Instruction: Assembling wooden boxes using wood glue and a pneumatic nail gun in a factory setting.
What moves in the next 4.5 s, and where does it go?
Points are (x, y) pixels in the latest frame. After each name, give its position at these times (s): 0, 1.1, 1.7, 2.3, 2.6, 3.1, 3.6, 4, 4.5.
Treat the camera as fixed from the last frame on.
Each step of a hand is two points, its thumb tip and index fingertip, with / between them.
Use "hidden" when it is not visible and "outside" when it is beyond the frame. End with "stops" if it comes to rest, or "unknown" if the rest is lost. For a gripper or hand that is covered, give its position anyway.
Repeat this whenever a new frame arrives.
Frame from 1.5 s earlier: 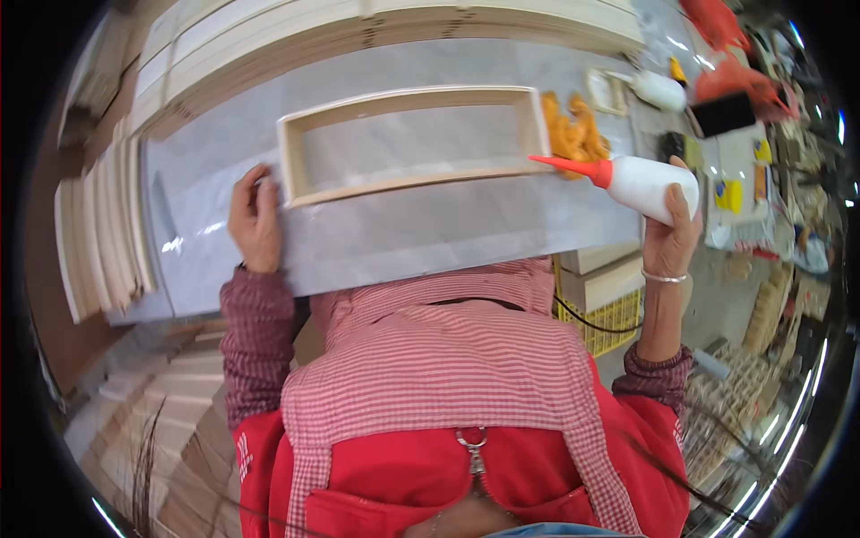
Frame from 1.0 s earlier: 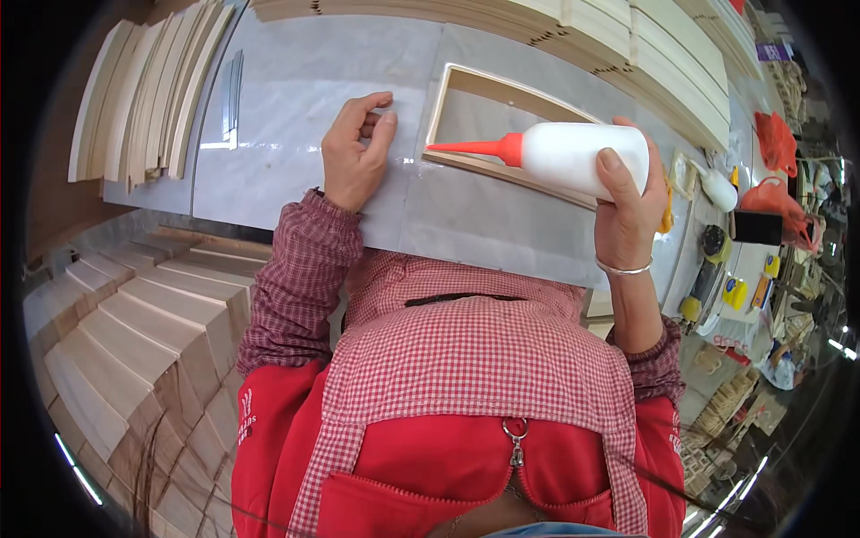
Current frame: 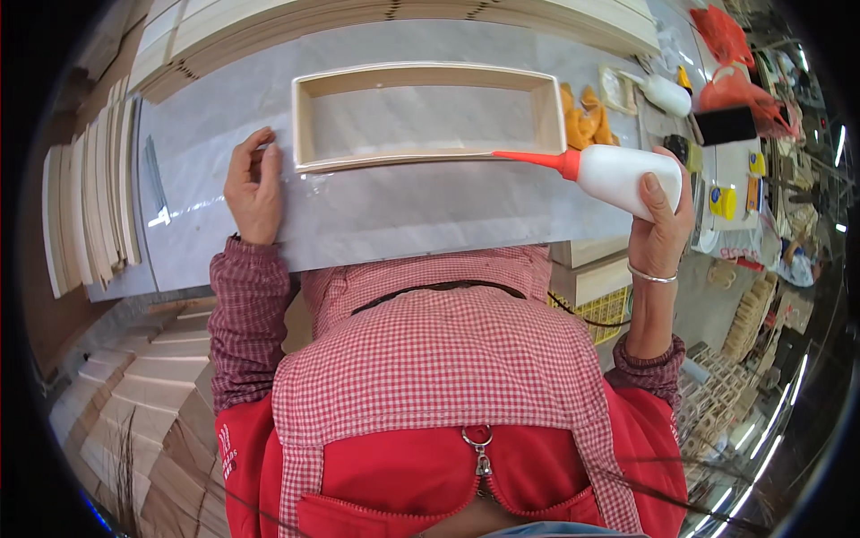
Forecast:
white glue bottle with red nozzle: (618, 176) (652, 171) (654, 179) stops
thin rectangular wooden panel: hidden hidden (603, 276) (653, 303) (721, 233) (509, 198) (491, 98) (499, 113) (514, 116)
left hand: (274, 151)/(270, 132) (258, 154)/(257, 133) (225, 159)/(221, 131) (208, 140)/(200, 115) (478, 131)/(533, 72) (547, 287)/(587, 213) (498, 167)/(530, 100) (501, 172)/(537, 112) (497, 171)/(534, 115)
right hand: (643, 175)/(657, 150) (649, 180)/(658, 187) (597, 276)/(602, 298) (614, 299)/(619, 317) (728, 280)/(715, 233) (584, 193)/(522, 200) (579, 193)/(553, 190) (564, 184)/(563, 165) (561, 178)/(572, 166)

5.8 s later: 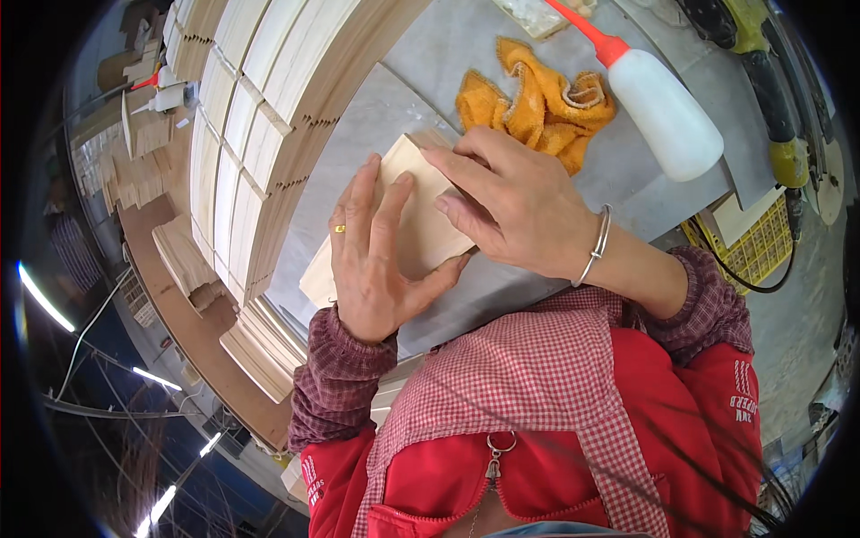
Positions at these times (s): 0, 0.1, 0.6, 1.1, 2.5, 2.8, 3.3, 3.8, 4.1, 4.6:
right hand: (452, 193)/(430, 152) (454, 195)/(430, 152) (469, 200)/(442, 161) (522, 236)/(494, 213) (519, 248)/(496, 218) (490, 225)/(466, 187) (476, 223)/(442, 180) (543, 234)/(476, 162) (486, 170)/(408, 146) (507, 186)/(401, 150)

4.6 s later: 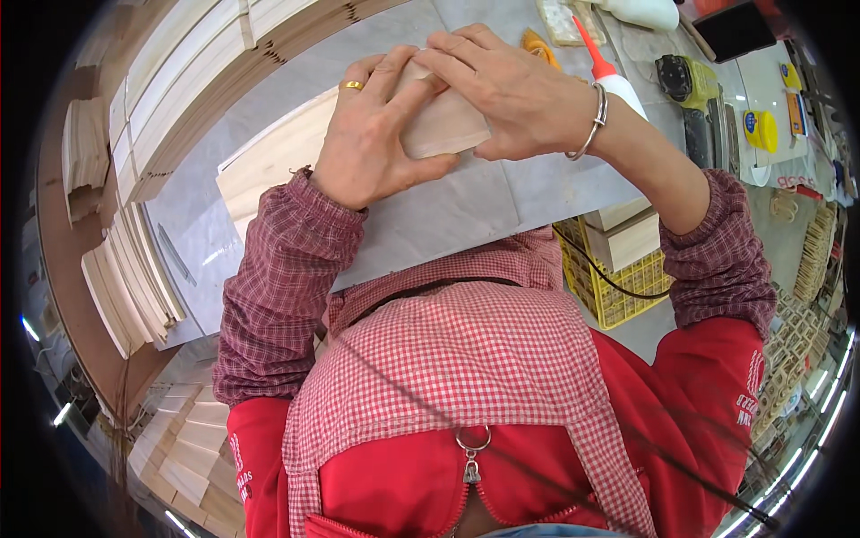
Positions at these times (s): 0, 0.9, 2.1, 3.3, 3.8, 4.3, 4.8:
yellow pneumatic nail gun: (692, 94) (723, 98) (560, 2) (620, 125) (615, 133) (622, 134) (626, 130)
left hand: (441, 152)/(445, 77) (458, 146)/(448, 81) (462, 149)/(457, 78) (459, 142)/(451, 75) (460, 138)/(452, 71) (348, 191)/(323, 111) (311, 200)/(294, 123)
right hand: (484, 132)/(421, 58) (707, 132)/(725, 115) (591, 92)/(585, 59) (627, 215)/(624, 159) (620, 224)/(619, 169) (632, 220)/(633, 174) (633, 216)/(637, 186)

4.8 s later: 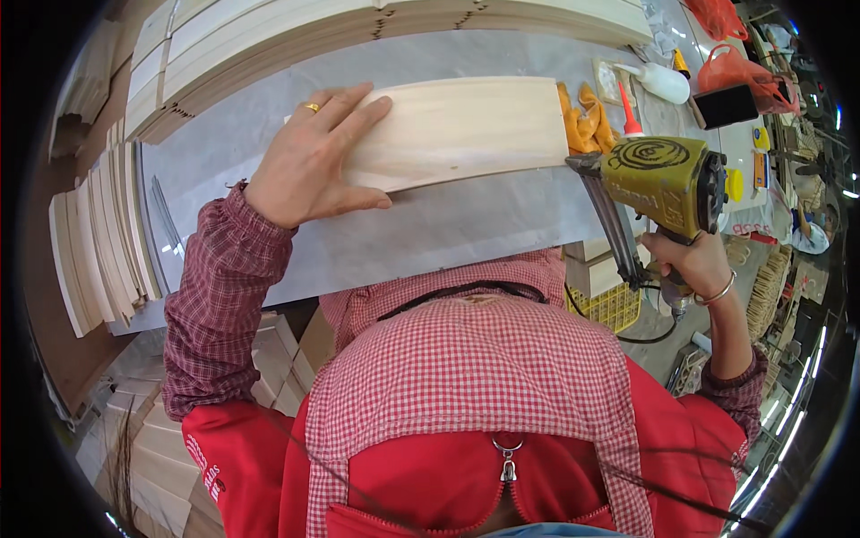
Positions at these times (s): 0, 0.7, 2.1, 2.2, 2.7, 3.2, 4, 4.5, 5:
thin rectangular wooden panel: (433, 132) (438, 134) (416, 149) (416, 148) (423, 147) (403, 151) (441, 173) (435, 173) (426, 176)
yellow pneumatic nail gun: (661, 186) (655, 190) (538, 74) (530, 67) (527, 72) (494, 50) (446, 71) (482, 87) (508, 124)
left hand: (367, 185)/(386, 102) (382, 177)/(394, 100) (400, 190)/(398, 115) (400, 194)/(400, 116) (407, 200)/(408, 117) (425, 206)/(423, 179) (452, 233)/(454, 205) (454, 233)/(454, 208) (448, 237)/(451, 223)
right hand: (651, 244)/(654, 224) (633, 257)/(641, 234) (546, 165)/(544, 139) (541, 160)/(535, 132) (539, 159)/(531, 128) (518, 146)/(523, 120) (494, 180)/(476, 106) (525, 194)/(495, 134) (566, 209)/(522, 182)

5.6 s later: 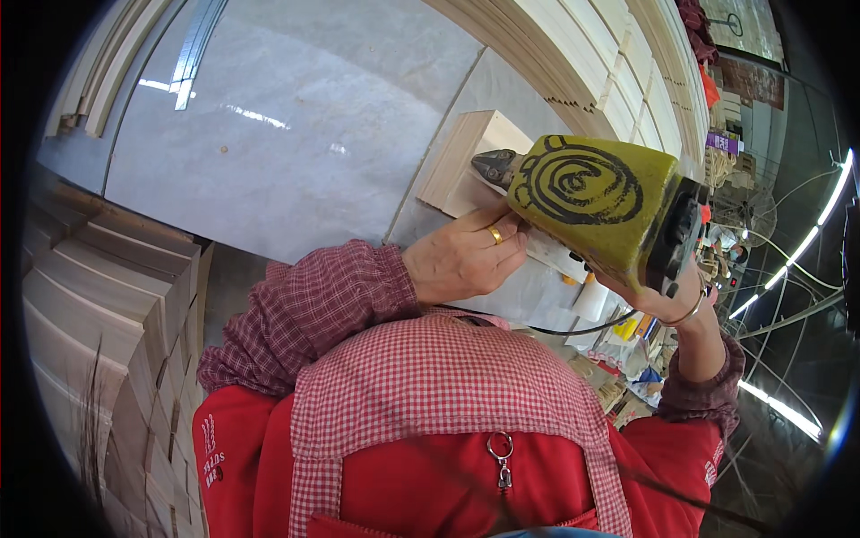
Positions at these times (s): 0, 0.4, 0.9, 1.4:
thin rectangular wooden panel: (517, 195) (518, 170) (517, 169) (521, 195)
yellow pneumatic nail gun: (598, 208) (583, 253) (573, 262) (624, 289)
left hand: (504, 251)/(516, 243) (488, 274)/(502, 270) (481, 273)/(492, 268) (466, 209)/(514, 163)
right hand: (612, 272)/(593, 240) (586, 323)/(594, 282) (586, 331)/(597, 291) (607, 316)/(618, 310)

